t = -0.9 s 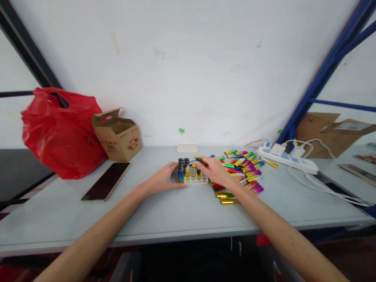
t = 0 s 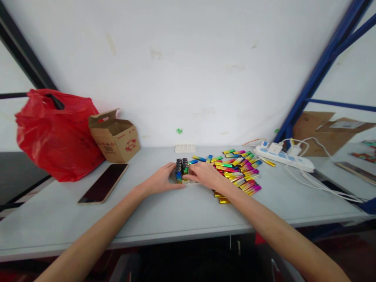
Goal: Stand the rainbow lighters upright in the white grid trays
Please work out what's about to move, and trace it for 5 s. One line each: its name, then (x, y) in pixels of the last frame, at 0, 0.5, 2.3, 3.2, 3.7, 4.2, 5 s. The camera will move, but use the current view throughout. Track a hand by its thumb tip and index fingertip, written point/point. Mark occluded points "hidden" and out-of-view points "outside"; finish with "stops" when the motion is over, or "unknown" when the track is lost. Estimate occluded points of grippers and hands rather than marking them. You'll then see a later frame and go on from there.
silver and gold lighter: hidden hidden (210, 154) (189, 176) (184, 178) stops
right hand: (182, 177)/(191, 176) (210, 153)/(213, 160) (205, 151)/(213, 162) (186, 173)/(194, 178) (189, 169)/(195, 174) (201, 160)/(203, 158) (208, 144)/(207, 147)

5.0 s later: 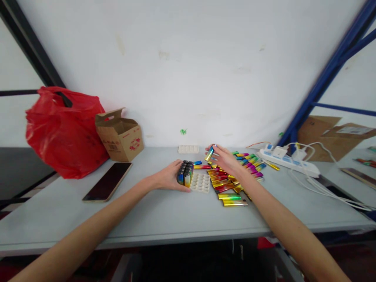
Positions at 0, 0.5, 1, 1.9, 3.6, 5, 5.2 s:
blue and gold lighter: (210, 154) (213, 154) (214, 157) (204, 161) (197, 168) (197, 162) (197, 162)
right hand: (212, 146)/(211, 149) (207, 146)/(211, 159) (204, 155)/(210, 163) (197, 160)/(203, 167) (202, 164)/(199, 161) (208, 148)/(208, 149) (207, 149)/(210, 159)

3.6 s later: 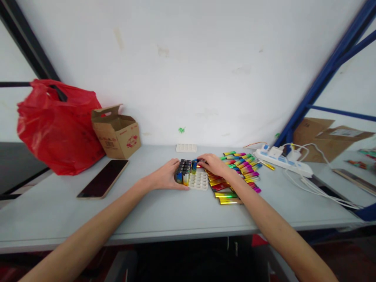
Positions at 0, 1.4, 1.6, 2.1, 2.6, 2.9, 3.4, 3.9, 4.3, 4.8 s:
blue and gold lighter: hidden (211, 148) (211, 151) (209, 155) (196, 164) (193, 167) stops
red and gold lighter: hidden (203, 165) (203, 165) (203, 165) (203, 165) (203, 165) (202, 165) (204, 154) (211, 155) (213, 154)
right hand: (199, 163)/(196, 160) (206, 147)/(205, 148) (205, 148)/(207, 158) (201, 151)/(203, 160) (193, 160)/(201, 167) (188, 167)/(198, 171) (199, 165)/(197, 164) (202, 155)/(202, 156) (208, 146)/(208, 154) (205, 149)/(211, 160)

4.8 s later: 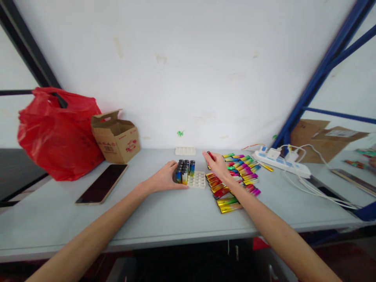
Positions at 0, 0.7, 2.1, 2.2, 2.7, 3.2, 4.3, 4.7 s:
red and gold lighter: (211, 157) (207, 155) (192, 172) stops
green and gold lighter: hidden hidden (227, 156) (227, 156) (216, 156) (216, 155) (201, 175) (193, 176)
right hand: (203, 152)/(210, 163) (202, 154)/(203, 162) (228, 156)/(223, 154) (226, 159)/(221, 157) (220, 157)/(219, 154) (212, 148)/(212, 151) (195, 167)/(204, 173) (190, 176)/(197, 177)

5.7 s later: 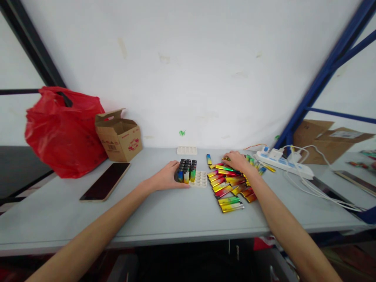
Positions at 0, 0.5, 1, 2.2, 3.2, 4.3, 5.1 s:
green and gold lighter: (227, 158) (221, 156) (214, 156) (211, 160) (192, 179) stops
blue and gold lighter: hidden hidden hidden hidden hidden (221, 151) (212, 159)
right hand: (223, 161)/(224, 158) (217, 150)/(215, 155) (207, 153)/(211, 156) (203, 157)/(209, 167) (192, 174)/(202, 180) (217, 151)/(215, 151) (203, 158)/(212, 167)

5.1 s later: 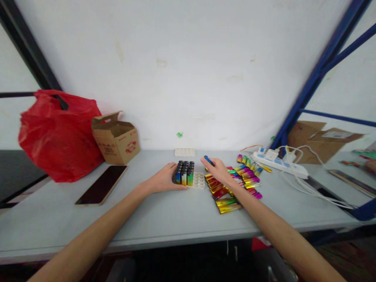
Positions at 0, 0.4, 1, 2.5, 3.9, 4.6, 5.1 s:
blue and gold lighter: (209, 161) (208, 161) (199, 169) stops
red and gold lighter: hidden hidden hidden (212, 164) (211, 162) (199, 171) (198, 171)
right hand: (201, 159)/(210, 168) (201, 160)/(207, 169) (196, 165)/(201, 172) (213, 161)/(214, 165) (205, 161)/(209, 168) (196, 166)/(205, 173) (195, 172)/(200, 173)

